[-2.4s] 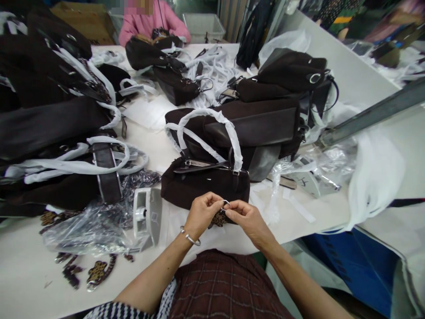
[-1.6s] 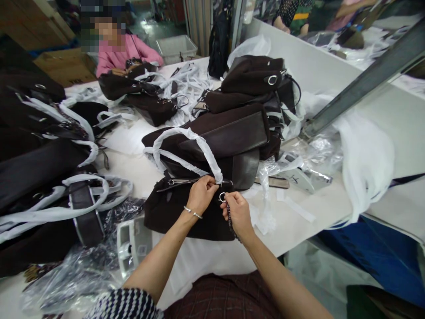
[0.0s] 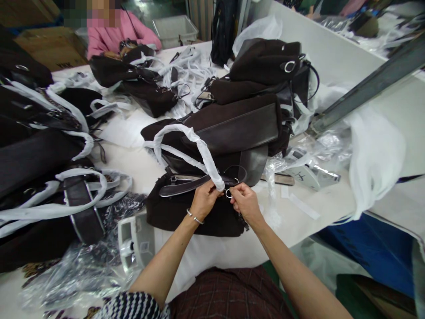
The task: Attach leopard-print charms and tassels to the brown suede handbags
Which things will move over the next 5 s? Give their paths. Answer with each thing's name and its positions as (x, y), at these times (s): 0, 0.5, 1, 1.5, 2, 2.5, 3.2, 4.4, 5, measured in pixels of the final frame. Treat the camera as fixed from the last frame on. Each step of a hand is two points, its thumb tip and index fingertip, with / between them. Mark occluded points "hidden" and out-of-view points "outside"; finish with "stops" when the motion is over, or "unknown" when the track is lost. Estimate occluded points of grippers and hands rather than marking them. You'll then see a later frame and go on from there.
leopard-print charm with tassel: (232, 201) (230, 201) (230, 202) (224, 214) stops
left hand: (221, 189)/(222, 188) (219, 190)/(221, 190) (220, 189)/(220, 186) (219, 201)/(217, 200) (215, 207)/(213, 203) (272, 227)/(266, 205) (249, 254)/(250, 269) (230, 227)/(226, 225) (223, 205)/(219, 197)
right hand: (230, 187)/(233, 192) (228, 188)/(231, 191) (230, 186)/(231, 190) (224, 202)/(227, 212) (276, 201)/(277, 200) (282, 198)/(278, 199) (283, 194)/(288, 193) (228, 217)/(230, 221) (232, 203)/(232, 208)

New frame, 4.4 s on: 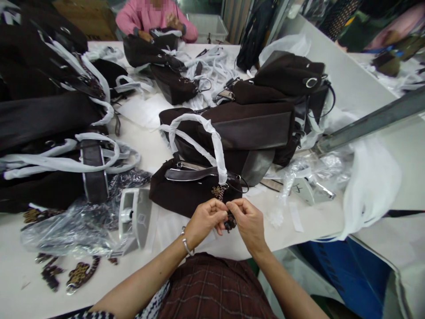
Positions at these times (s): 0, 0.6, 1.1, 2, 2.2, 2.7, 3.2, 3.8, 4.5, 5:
left hand: (229, 211)/(225, 211) (223, 196)/(220, 187) (222, 196)/(222, 193) (218, 192)/(221, 192) (218, 194)/(219, 192) (218, 194)/(218, 193) (217, 192)/(219, 197) (207, 181)/(207, 186) (215, 189)/(217, 190) (217, 189)/(220, 192)
right hand: (229, 203)/(229, 208) (234, 193)/(232, 198) (230, 192)/(228, 196) (225, 192)/(225, 195) (224, 191)/(225, 195) (223, 193)/(224, 198) (222, 195)/(222, 200) (231, 201)/(231, 205) (229, 189)/(228, 187) (227, 187)/(228, 187)

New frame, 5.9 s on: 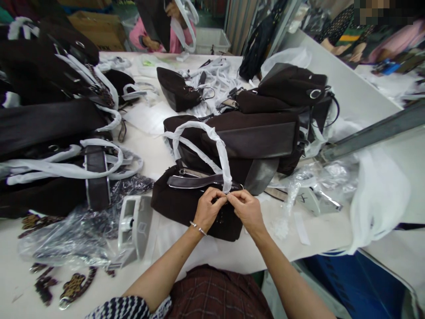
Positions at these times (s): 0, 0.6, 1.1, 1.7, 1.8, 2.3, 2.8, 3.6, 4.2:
leopard-print charm with tassel: (222, 208) (224, 204) (223, 203) (226, 206) (226, 205) (233, 195) (237, 198) (233, 193) (230, 194)
left hand: (226, 198)/(226, 199) (221, 196)/(222, 200) (224, 192)/(224, 195) (227, 194)/(226, 196) (227, 194)/(227, 196) (230, 197)/(234, 191) (239, 196)/(241, 202) (233, 191)/(233, 197) (228, 194)/(231, 202)
right hand: (229, 195)/(229, 198) (234, 193)/(227, 188) (231, 191)/(226, 190) (231, 192)/(232, 193) (230, 192)/(232, 193) (241, 190)/(241, 193) (246, 189)/(244, 186) (242, 190)/(242, 185) (232, 194)/(232, 194)

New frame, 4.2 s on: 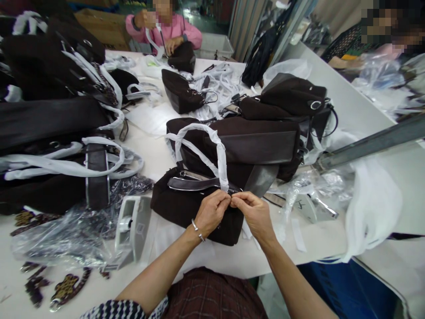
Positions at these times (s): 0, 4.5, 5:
brown suede handbag: hidden (385, 175) (240, 251)
left hand: (230, 198)/(232, 206) (160, 221)/(190, 212) (99, 215)/(143, 214)

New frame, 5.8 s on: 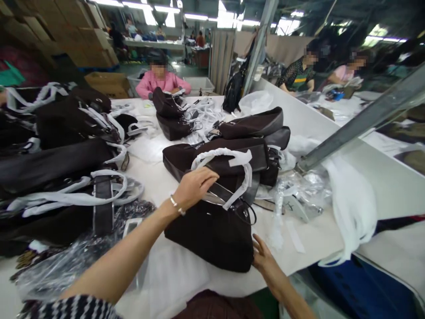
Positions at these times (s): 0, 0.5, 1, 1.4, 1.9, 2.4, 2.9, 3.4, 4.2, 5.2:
brown suede handbag: (212, 226) (205, 236) (199, 240) (186, 239) (203, 241) (202, 241) (184, 238) stops
leopard-print charm with tassel: outside outside outside outside outside outside outside (199, 251) (199, 243) (197, 261)
left hand: (215, 180)/(218, 179) (195, 223)/(197, 214) (216, 228)/(216, 220) (219, 217)/(215, 217) (206, 244)/(207, 241) outside (66, 318)/outside (202, 314)/(209, 314) (192, 242)/(195, 247) (193, 243)/(196, 247)
right hand: (252, 255)/(251, 236) (232, 229)/(230, 222) (233, 229)/(236, 214) (227, 223)/(224, 222) (236, 233)/(236, 230) (232, 230)/(235, 227) (173, 287)/(175, 308) (195, 237)/(192, 235) (204, 230)/(204, 221) (196, 241)/(194, 233)

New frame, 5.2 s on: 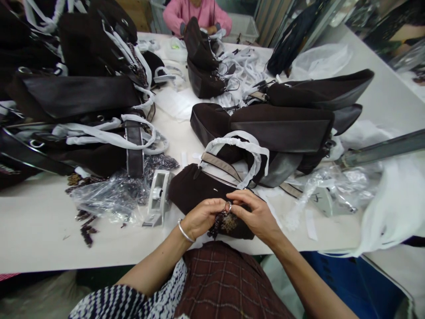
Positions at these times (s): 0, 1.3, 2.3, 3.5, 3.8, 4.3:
leopard-print charm with tassel: (226, 222) (245, 210) (269, 208) (268, 197) (267, 195) (261, 193)
left hand: (228, 206)/(228, 210) (237, 204)/(237, 205) (243, 203)/(242, 205) (251, 171)/(246, 173) (249, 190)/(243, 190) (248, 187)/(243, 190)
right hand: (231, 206)/(228, 197) (242, 206)/(239, 206) (253, 204)/(249, 205) (254, 195)/(251, 198) (253, 192)/(251, 195) (251, 193)/(250, 195)

